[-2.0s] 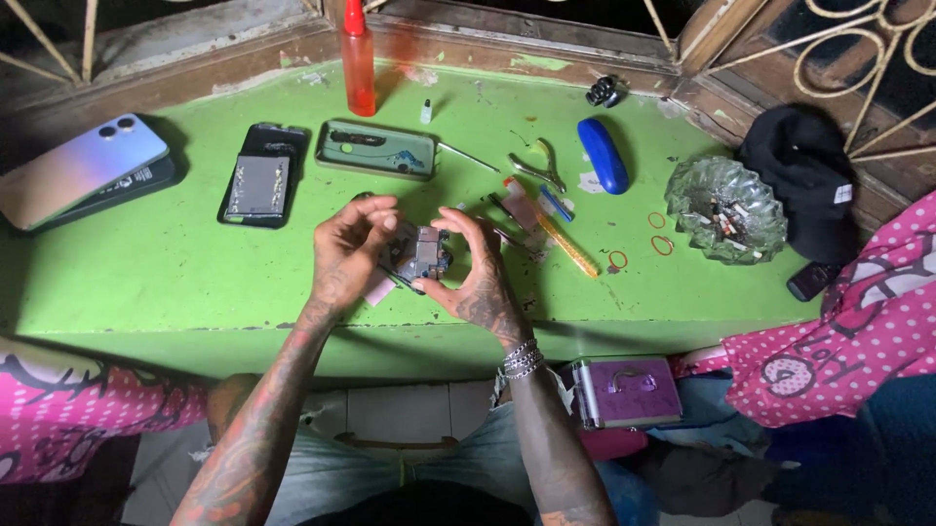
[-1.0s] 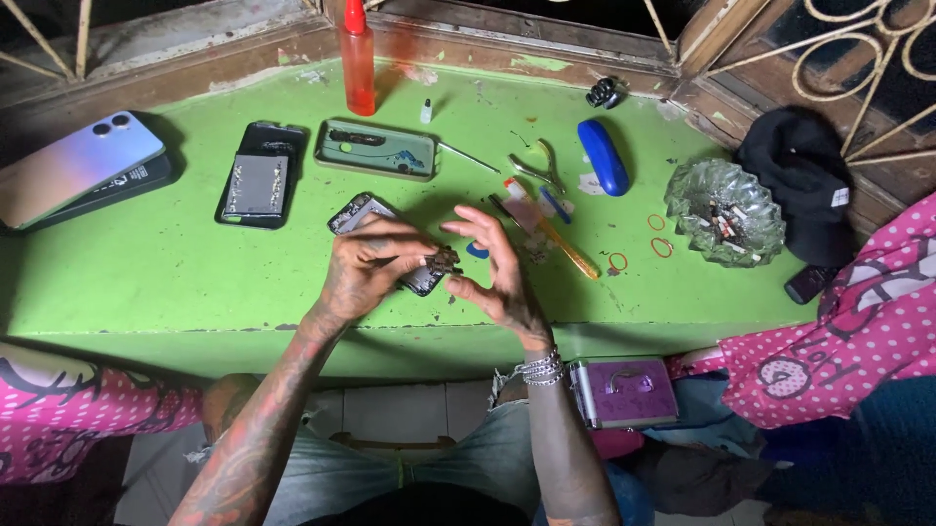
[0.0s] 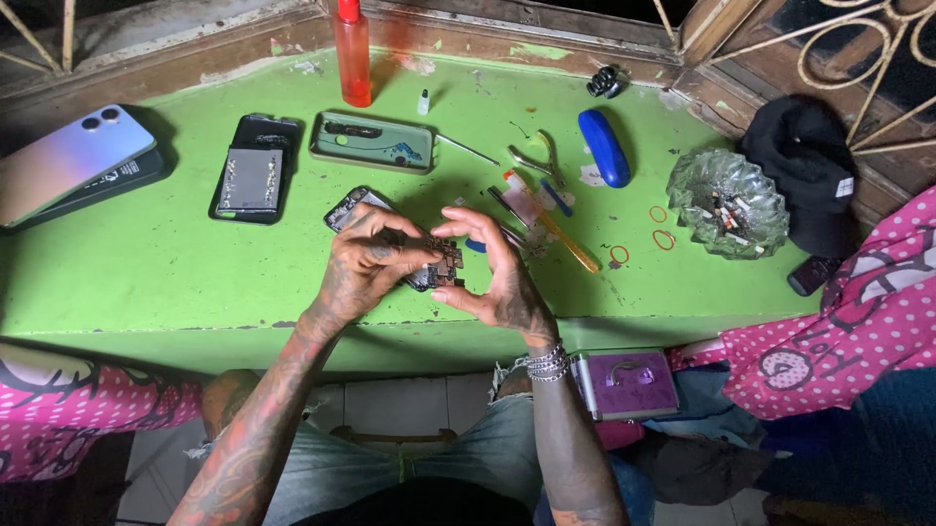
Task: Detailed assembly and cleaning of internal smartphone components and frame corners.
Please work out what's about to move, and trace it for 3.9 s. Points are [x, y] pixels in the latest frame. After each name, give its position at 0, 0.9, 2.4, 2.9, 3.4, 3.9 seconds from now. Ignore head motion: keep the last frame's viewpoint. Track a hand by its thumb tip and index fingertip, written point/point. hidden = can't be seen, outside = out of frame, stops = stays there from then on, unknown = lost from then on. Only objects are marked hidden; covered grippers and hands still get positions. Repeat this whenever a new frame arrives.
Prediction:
small blue circuit board: [443, 263] [468, 237] [430, 259] stops
left hand: [431, 261]/[434, 255] [396, 273]/[407, 223] [391, 280]/[397, 235] [389, 280]/[397, 236] [390, 279]/[396, 236] [398, 262]/[396, 238]
right hand: [430, 298]/[445, 209] [444, 258]/[486, 196] [411, 285]/[445, 213] [412, 285]/[448, 217] [417, 278]/[462, 210] [411, 285]/[451, 218]

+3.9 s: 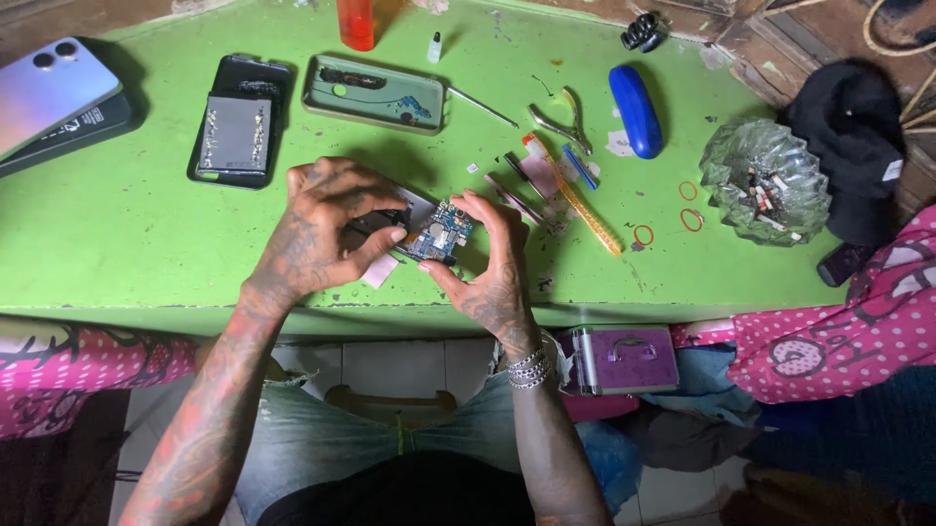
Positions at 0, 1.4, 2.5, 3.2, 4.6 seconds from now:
right hand: [418, 264]/[466, 191] [413, 256]/[468, 172] [408, 268]/[456, 186] [415, 265]/[455, 185] [464, 250]/[444, 203]

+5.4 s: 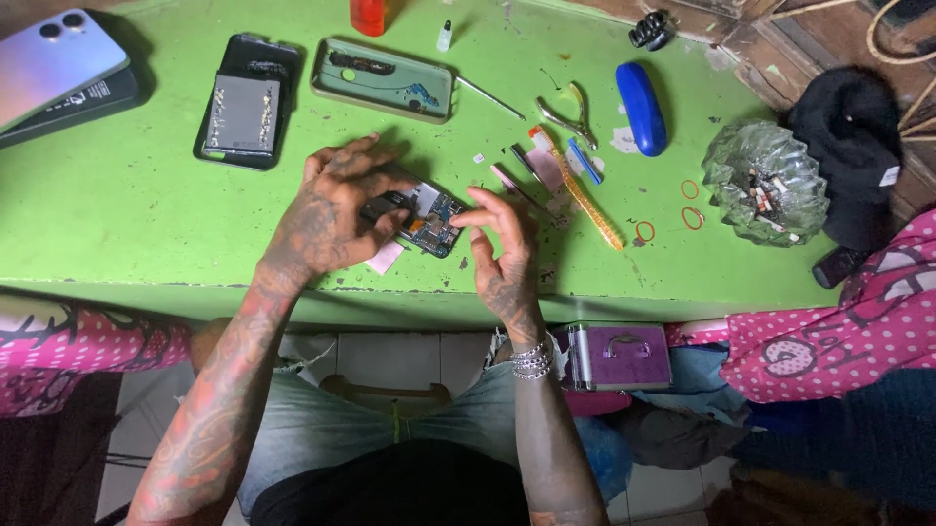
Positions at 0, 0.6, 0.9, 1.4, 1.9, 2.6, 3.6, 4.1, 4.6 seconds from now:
small blue circuit board: [440, 226] [441, 221] [440, 224] [440, 224] [440, 224] [440, 224] [432, 231] [421, 238] [423, 236]
opened smartphone frame: [407, 205] [395, 201] [396, 201] [395, 195] [390, 194] [398, 194] [405, 194] stops
pink tweezers: [516, 188] [516, 188] [516, 188] [514, 187] [561, 159] [542, 165] [544, 172] [507, 127] [445, 54]
left hand: [400, 221]/[410, 187] [432, 269]/[433, 237] [429, 259]/[431, 233] [420, 250]/[429, 226] [409, 247]/[423, 229] [354, 191]/[330, 183] [355, 158]/[362, 149] [373, 152]/[372, 144] [375, 148]/[373, 141]
right hand: [480, 228]/[468, 184] [468, 235]/[458, 193] [487, 216]/[491, 193] [520, 203]/[525, 194] [553, 179]/[558, 169] [530, 177]/[528, 157] [531, 181]/[529, 164] [485, 135]/[485, 121] [426, 64]/[431, 51]

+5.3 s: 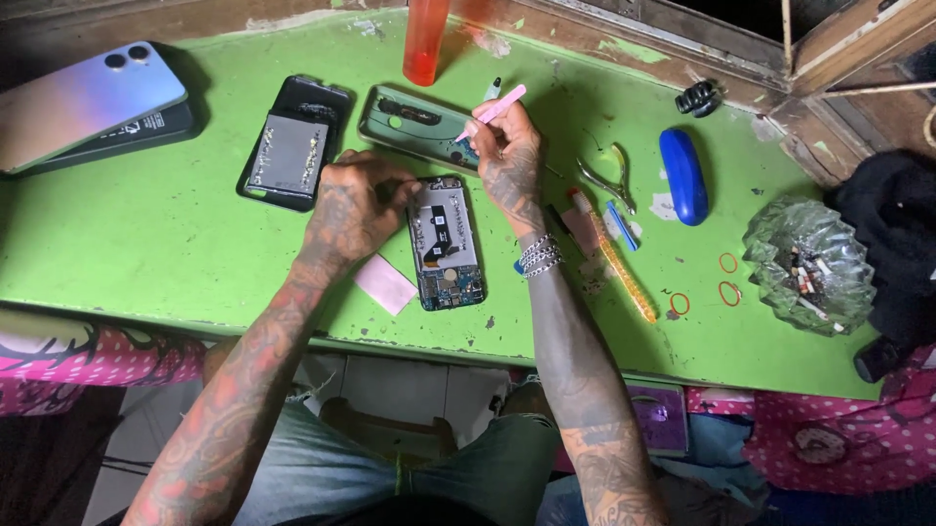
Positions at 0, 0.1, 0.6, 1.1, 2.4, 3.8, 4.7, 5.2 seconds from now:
pink tweezers: [491, 113] [492, 114] [481, 114] [480, 116] [484, 115] [483, 117] [482, 152] [516, 255]
left hand: [415, 186]/[415, 184] [414, 187]/[414, 185] [412, 187]/[413, 184] [411, 187]/[414, 184] [415, 185]/[412, 184] [413, 186]/[412, 185] [414, 191]/[417, 174] [404, 206]/[412, 197]
right hand: [471, 123]/[473, 114] [471, 125]/[472, 114] [463, 123]/[462, 112] [461, 123]/[459, 114] [461, 123]/[465, 114] [465, 130]/[465, 121] [460, 155]/[466, 148] [493, 257]/[502, 247]

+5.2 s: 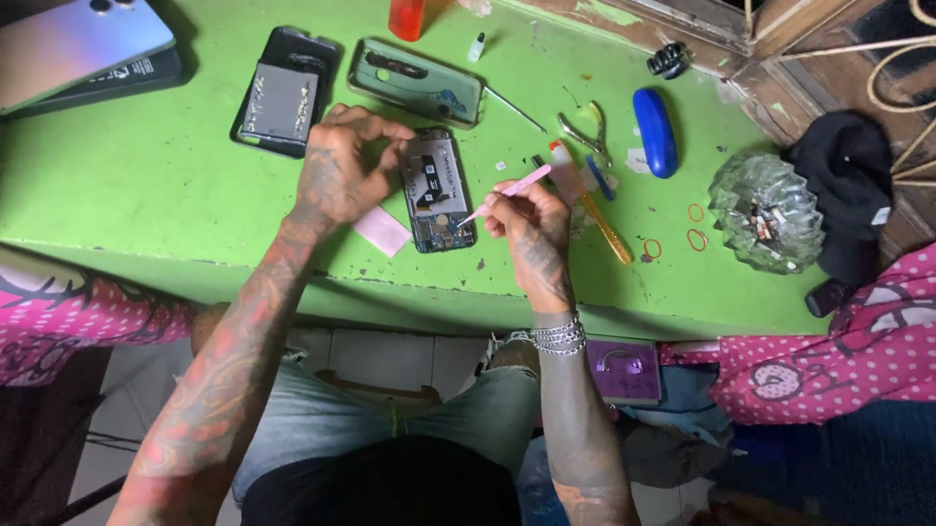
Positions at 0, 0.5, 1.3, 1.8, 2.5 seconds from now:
pink tweezers: [506, 194] [496, 204] [488, 206] [488, 212] [490, 214]
left hand: [398, 151]/[405, 142] [421, 242]/[431, 220] [431, 246]/[430, 223] [430, 239]/[429, 227] [431, 225]/[427, 222]
right hand: [485, 195]/[492, 188] [474, 205]/[483, 197] [469, 205]/[479, 196] [465, 208]/[474, 201] [474, 211]/[483, 202]

